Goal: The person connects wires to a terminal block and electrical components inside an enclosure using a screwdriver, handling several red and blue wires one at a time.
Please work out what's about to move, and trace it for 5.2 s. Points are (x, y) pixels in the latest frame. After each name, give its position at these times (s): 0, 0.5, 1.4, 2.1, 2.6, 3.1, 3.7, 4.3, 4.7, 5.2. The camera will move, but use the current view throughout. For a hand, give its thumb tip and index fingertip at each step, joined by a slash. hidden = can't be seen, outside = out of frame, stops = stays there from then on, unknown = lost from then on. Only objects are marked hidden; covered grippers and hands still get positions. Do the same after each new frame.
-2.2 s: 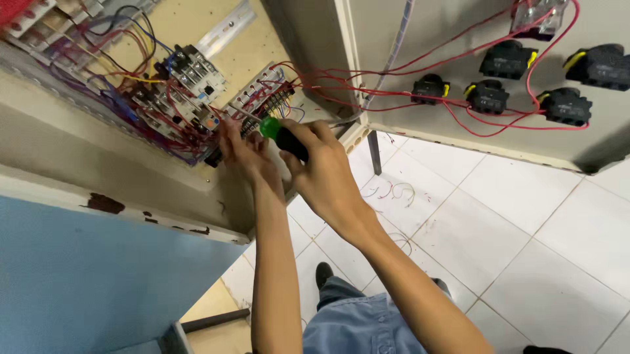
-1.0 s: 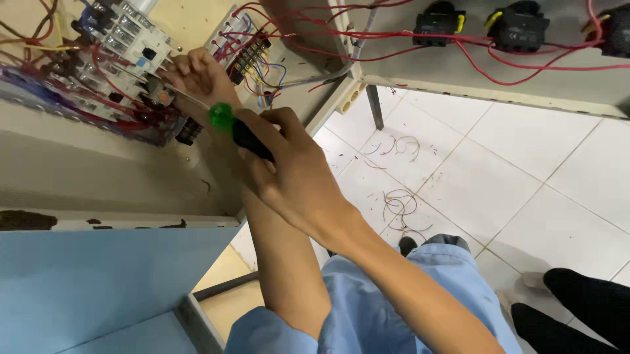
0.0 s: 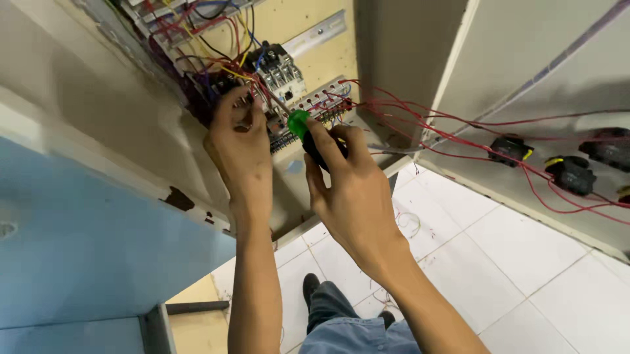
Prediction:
screwdriver with green and black handle: (298, 123) (297, 126) (295, 124) (288, 117) (287, 81) (247, 17) (211, 4) (233, 2) (245, 5) (226, 4)
left hand: (253, 103)/(250, 91) (245, 92)/(250, 96) (237, 86)/(239, 87) (212, 80)/(217, 82) (218, 142)/(176, 103) outside (231, 11)/(271, 2) (244, 12)/(269, 27) (249, 22)/outside (237, 27)/outside
right hand: (312, 159)/(309, 120) (310, 166)/(295, 131) (307, 156)/(313, 120) (317, 155)/(301, 109) (313, 121)/(312, 78) (280, 63)/(271, 11) (278, 58)/(206, 12) (284, 61)/(235, 3) (281, 52)/(305, 27) (261, 52)/(290, 6)

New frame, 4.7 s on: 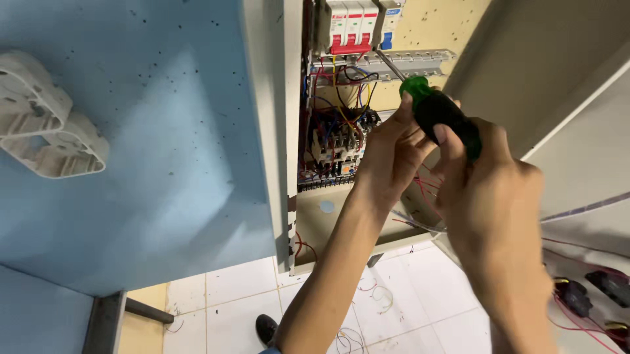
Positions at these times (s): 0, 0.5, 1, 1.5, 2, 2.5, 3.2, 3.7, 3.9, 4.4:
screwdriver with green and black handle: (417, 91) (416, 89) (427, 113) (405, 102) (400, 95) (401, 90) (403, 94) (416, 116) (404, 124) (375, 110)
left hand: (407, 100)/(431, 92) (408, 103)/(437, 92) (425, 110)/(452, 103) (393, 98)/(426, 90) (391, 83)/(421, 77) (386, 86)/(414, 75) (390, 83)/(420, 78) (407, 114)/(438, 107) (393, 126)/(415, 105) (364, 113)/(386, 89)
right hand: (445, 133)/(462, 124) (440, 130)/(464, 110) (454, 159)/(480, 117) (424, 151)/(436, 109) (440, 158)/(421, 114) (450, 151)/(416, 97) (432, 139)/(454, 119) (436, 172)/(471, 124) (423, 178)/(438, 142) (390, 172)/(422, 125)

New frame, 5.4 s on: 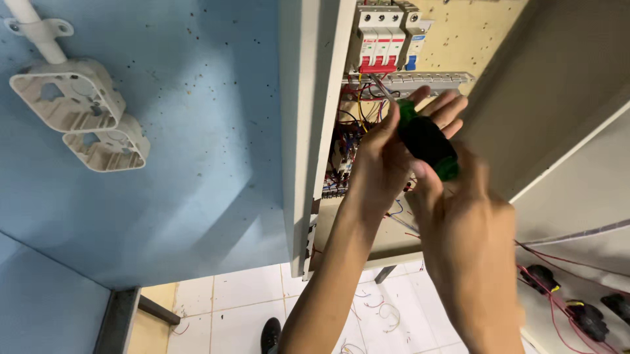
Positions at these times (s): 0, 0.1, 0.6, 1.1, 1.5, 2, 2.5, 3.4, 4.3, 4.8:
screwdriver with green and black handle: (408, 116) (402, 110) (397, 128) (385, 125) (390, 111) (389, 116) (386, 111) (382, 111) (437, 154) (419, 316)
left hand: (393, 104)/(432, 87) (388, 102)/(430, 83) (395, 125)/(411, 107) (382, 122)/(401, 101) (380, 107)/(405, 85) (383, 101)/(405, 94) (376, 102)/(405, 92) (381, 98)/(415, 97) (363, 135)/(383, 131) (355, 85)/(344, 73)
right hand: (417, 169)/(449, 141) (423, 160)/(449, 128) (452, 208)/(395, 178) (430, 192)/(385, 183) (374, 197)/(410, 154) (412, 193)/(430, 136) (416, 189)/(408, 128) (387, 157)/(436, 138) (456, 213)/(448, 160) (443, 353)/(436, 329)

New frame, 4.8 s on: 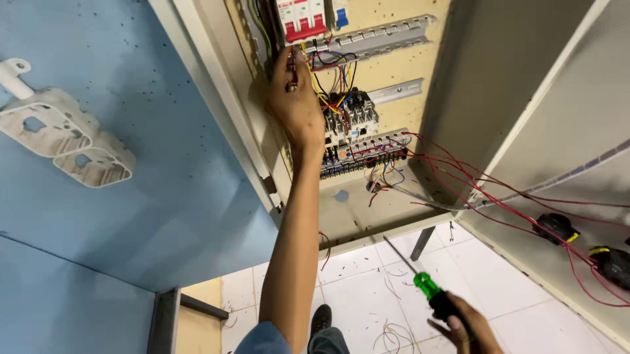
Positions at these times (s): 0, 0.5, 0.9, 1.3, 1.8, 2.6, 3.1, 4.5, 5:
screwdriver with green and black handle: (426, 285) (388, 319) (387, 322) (390, 332) (384, 331) (382, 337) (378, 342) (380, 336) (379, 331)
bunch of red, blue and yellow wires: (313, 79) (314, 79) (315, 84) (316, 86) (316, 79) (323, 84) (322, 93) (331, 81) (320, 92)
left hand: (298, 57)/(286, 47) (296, 60)/(287, 49) (297, 61)/(294, 54) (306, 107)/(312, 99) (317, 68)/(300, 52) (300, 57)/(305, 52) (317, 89)/(312, 83) (320, 55)/(322, 46) (302, 102)/(301, 94)
right hand: (454, 320)/(448, 297) (411, 344)/(404, 327) (410, 350)/(404, 330) outside/(406, 340) outside/(402, 336) outside/(399, 345) outside/(396, 348) outside/(396, 342) outside/(392, 336)

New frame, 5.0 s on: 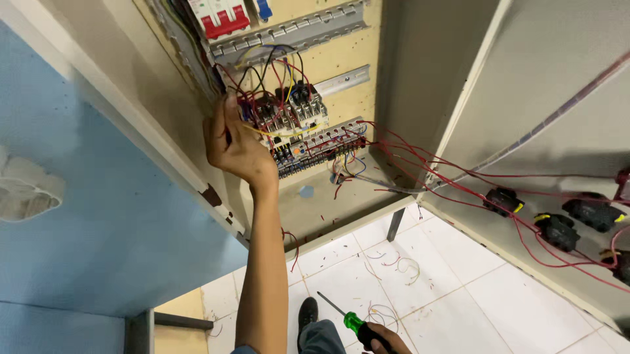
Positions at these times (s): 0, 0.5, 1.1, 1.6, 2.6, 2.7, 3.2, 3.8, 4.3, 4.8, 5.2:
screwdriver with green and black handle: (353, 323) (406, 266) (327, 115) (314, 116) (273, 172) (268, 179) (313, 202) (266, 135) (287, 140) (298, 139) (328, 135)
bunch of red, blue and yellow wires: (246, 93) (239, 86) (250, 80) (234, 98) (238, 100) (232, 105) (220, 124) (226, 116) (231, 110) (229, 110) (235, 116)
left hand: (232, 106)/(228, 98) (261, 84)/(226, 83) (270, 79)/(269, 88) (249, 106)/(256, 105) (268, 104)/(276, 103) (258, 117)/(263, 111) (207, 131)/(228, 142) (229, 126)/(222, 112) (232, 123)/(215, 95) (236, 111)/(236, 106) (246, 134)/(248, 125)
right hand: (374, 343)/(367, 326) (403, 244)/(410, 242) (295, 72)/(300, 72) (287, 78)/(291, 84) (263, 175)/(273, 162) (257, 184)/(264, 168) (300, 201)/(300, 184) (252, 141)/(262, 132) (270, 141)/(279, 122) (286, 141)/(295, 132) (311, 134)/(320, 127)

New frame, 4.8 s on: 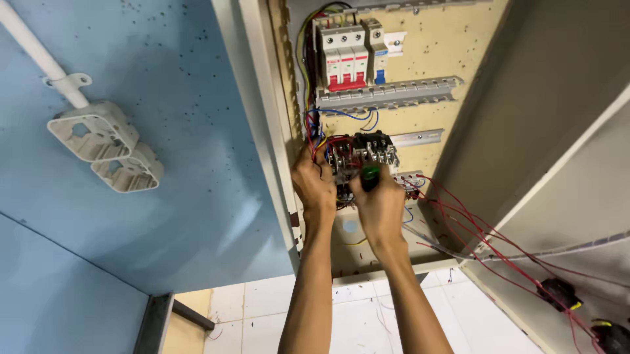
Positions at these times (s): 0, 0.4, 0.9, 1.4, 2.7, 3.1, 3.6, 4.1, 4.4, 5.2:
screwdriver with green and black handle: (369, 178) (397, 182) (423, 230) (392, 205) (341, 203) (347, 204) (348, 196) (413, 221) (406, 256) (421, 256)
bunch of red, blue and yellow wires: (316, 140) (315, 144) (333, 143) (336, 138) (319, 134) (311, 133) (309, 130) (316, 137) (313, 136) (315, 145)
left hand: (322, 141)/(323, 137) (319, 160)/(322, 153) (329, 173)/(332, 161) (349, 176)/(343, 167) (329, 147)/(331, 143) (327, 136)/(319, 133) (322, 133)/(314, 130) (322, 165)/(321, 140) (315, 152)/(316, 143) (311, 161)/(317, 151)
right hand: (358, 177)/(368, 172) (381, 177)/(392, 173) (401, 228)/(421, 212) (382, 212)/(390, 195) (332, 247)/(360, 214) (338, 229)/(363, 214) (343, 220)/(367, 199) (426, 254)/(432, 228) (415, 284)/(426, 266) (431, 282)/(442, 267)

